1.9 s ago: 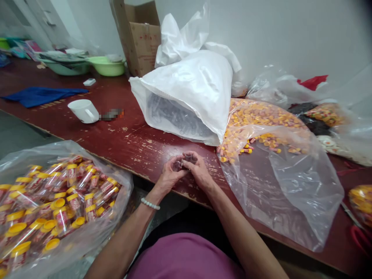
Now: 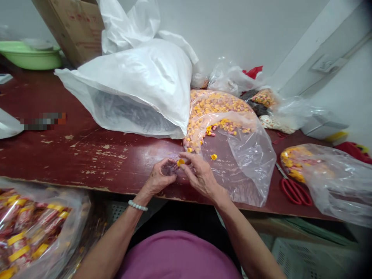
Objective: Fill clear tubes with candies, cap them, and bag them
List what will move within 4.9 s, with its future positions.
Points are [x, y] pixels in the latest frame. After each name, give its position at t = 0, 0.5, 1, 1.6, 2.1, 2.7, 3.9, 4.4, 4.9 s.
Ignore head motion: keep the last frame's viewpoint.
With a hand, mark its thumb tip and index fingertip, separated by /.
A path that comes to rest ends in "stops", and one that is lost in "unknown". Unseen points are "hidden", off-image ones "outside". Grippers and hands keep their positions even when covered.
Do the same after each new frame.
bunch of clear tubes: [170, 168] [167, 169] [169, 168] [181, 180] [173, 173] [173, 172] [176, 170] [179, 171] [184, 176]
yellow cap with candy: [181, 162] [176, 162] [177, 162] [178, 164] [180, 166] [179, 165] [182, 164] [186, 165] [187, 169]
left hand: [178, 176]/[177, 166] [177, 174]/[172, 162] [179, 174]/[174, 162] [190, 191]/[188, 177] [183, 184]/[182, 174] [183, 182]/[180, 171] [189, 180]/[184, 169] [189, 180]/[185, 167] [190, 186]/[192, 173]
right hand: [188, 163]/[183, 154] [240, 167]/[235, 163] [367, 187]/[371, 189] [191, 197]/[184, 171] [202, 149]/[201, 149] [192, 150]/[190, 149] [294, 180]/[305, 176] [206, 152]/[204, 149] [199, 169]/[193, 159]

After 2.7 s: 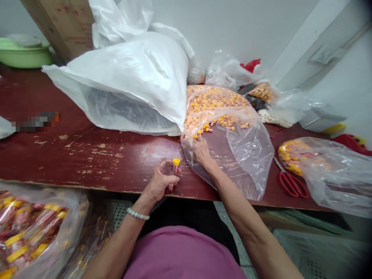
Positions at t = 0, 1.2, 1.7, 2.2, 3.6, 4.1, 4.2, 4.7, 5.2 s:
bunch of clear tubes: [170, 169] [172, 167] [176, 168] [182, 172] stops
yellow cap with candy: [176, 162] [178, 160] [182, 162] [184, 166] [182, 166] hidden hidden hidden hidden
yellow cap with candy: hidden hidden hidden hidden [209, 149] [209, 149] [209, 149] [210, 147] [186, 168]
left hand: [180, 179]/[177, 167] [186, 176]/[181, 166] [186, 176]/[182, 164] [187, 182]/[189, 170] [187, 181]/[190, 168] unknown
right hand: [189, 147]/[187, 146] [291, 173]/[302, 168] [203, 148]/[201, 145] [195, 165]/[189, 155] [188, 161]/[189, 154] [180, 175]/[177, 169] [176, 179]/[176, 171] [205, 147]/[205, 146] [184, 175]/[185, 166]

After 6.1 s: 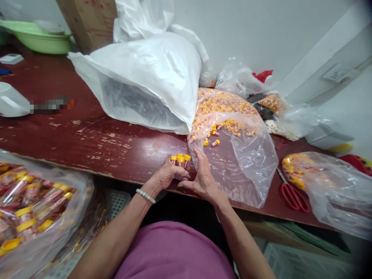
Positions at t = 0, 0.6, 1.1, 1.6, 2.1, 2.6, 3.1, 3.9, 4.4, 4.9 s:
bunch of clear tubes: [180, 162] [158, 176] outside hidden hidden hidden hidden hidden hidden hidden
bunch of clear tubes: hidden hidden hidden hidden hidden [164, 122] [168, 149] [172, 157] [172, 157] [170, 161]
left hand: [189, 176]/[191, 168] [170, 187]/[169, 178] outside unknown
right hand: [179, 181]/[195, 148] [156, 192]/[159, 164] [168, 182]/[170, 163] [170, 175]/[166, 168] [175, 169]/[171, 166] [175, 168]/[171, 166] [182, 154]/[178, 140] [187, 150]/[189, 147] [198, 173]/[189, 165] [177, 162]/[168, 157]

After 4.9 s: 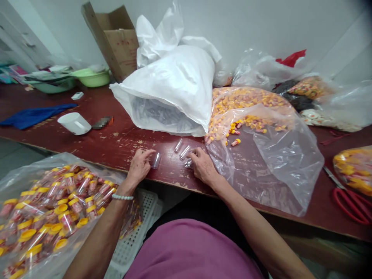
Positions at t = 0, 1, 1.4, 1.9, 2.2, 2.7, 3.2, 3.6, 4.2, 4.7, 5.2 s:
bunch of clear tubes: [188, 161] [189, 148] [193, 154] [190, 149] [194, 152] [197, 152] stops
yellow cap with candy: [235, 143] [235, 143] [235, 143] [235, 143] [235, 143] [235, 143] [235, 141] [225, 145] [205, 153] stops
left hand: [147, 159]/[156, 152] [161, 153]/[159, 145] [174, 142]/[174, 138] [192, 156]/[195, 144] [200, 163]/[200, 144] [203, 160]/[202, 148] stops
right hand: [196, 162]/[187, 158] [184, 152]/[193, 147] [189, 157]/[196, 154] [192, 147]/[195, 143] [191, 150]/[200, 139] [192, 164]/[205, 146] [239, 143]/[234, 135] [225, 145]/[222, 140] [216, 161]/[204, 153] [221, 142]/[222, 141] [205, 145]/[200, 140]

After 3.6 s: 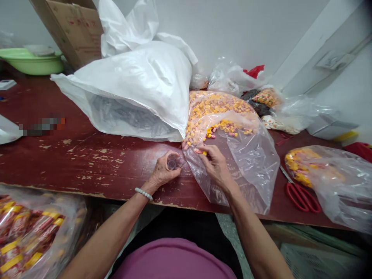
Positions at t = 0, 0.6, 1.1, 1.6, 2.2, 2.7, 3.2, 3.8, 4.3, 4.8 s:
yellow cap with candy: [202, 152] [182, 161] [183, 161] [183, 161] [184, 162] [183, 161] [184, 161] [184, 161] [184, 161] hidden
yellow cap with candy: hidden hidden hidden hidden hidden hidden [201, 147] [177, 164] [178, 164] hidden
right hand: [201, 154]/[198, 149] [193, 171]/[180, 164] [198, 148]/[199, 147] [180, 156]/[175, 150] [199, 154]/[189, 149] [209, 139]/[209, 136] [200, 149]/[201, 146] [180, 173]/[178, 165] [212, 136]/[211, 135] [175, 165]/[169, 162]

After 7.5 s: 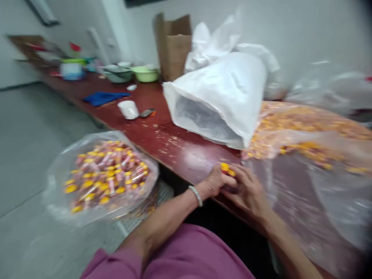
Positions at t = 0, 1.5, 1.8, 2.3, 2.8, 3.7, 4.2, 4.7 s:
bunch of clear tubes: hidden hidden hidden hidden [208, 138] [233, 165] [229, 164] [230, 167]
right hand: [222, 187]/[225, 167] [224, 185]/[221, 178] [224, 179]/[220, 174] [231, 172]/[226, 169] [231, 172]/[226, 169] [236, 169]/[241, 154] [239, 165]/[238, 156] [224, 169]/[227, 161]

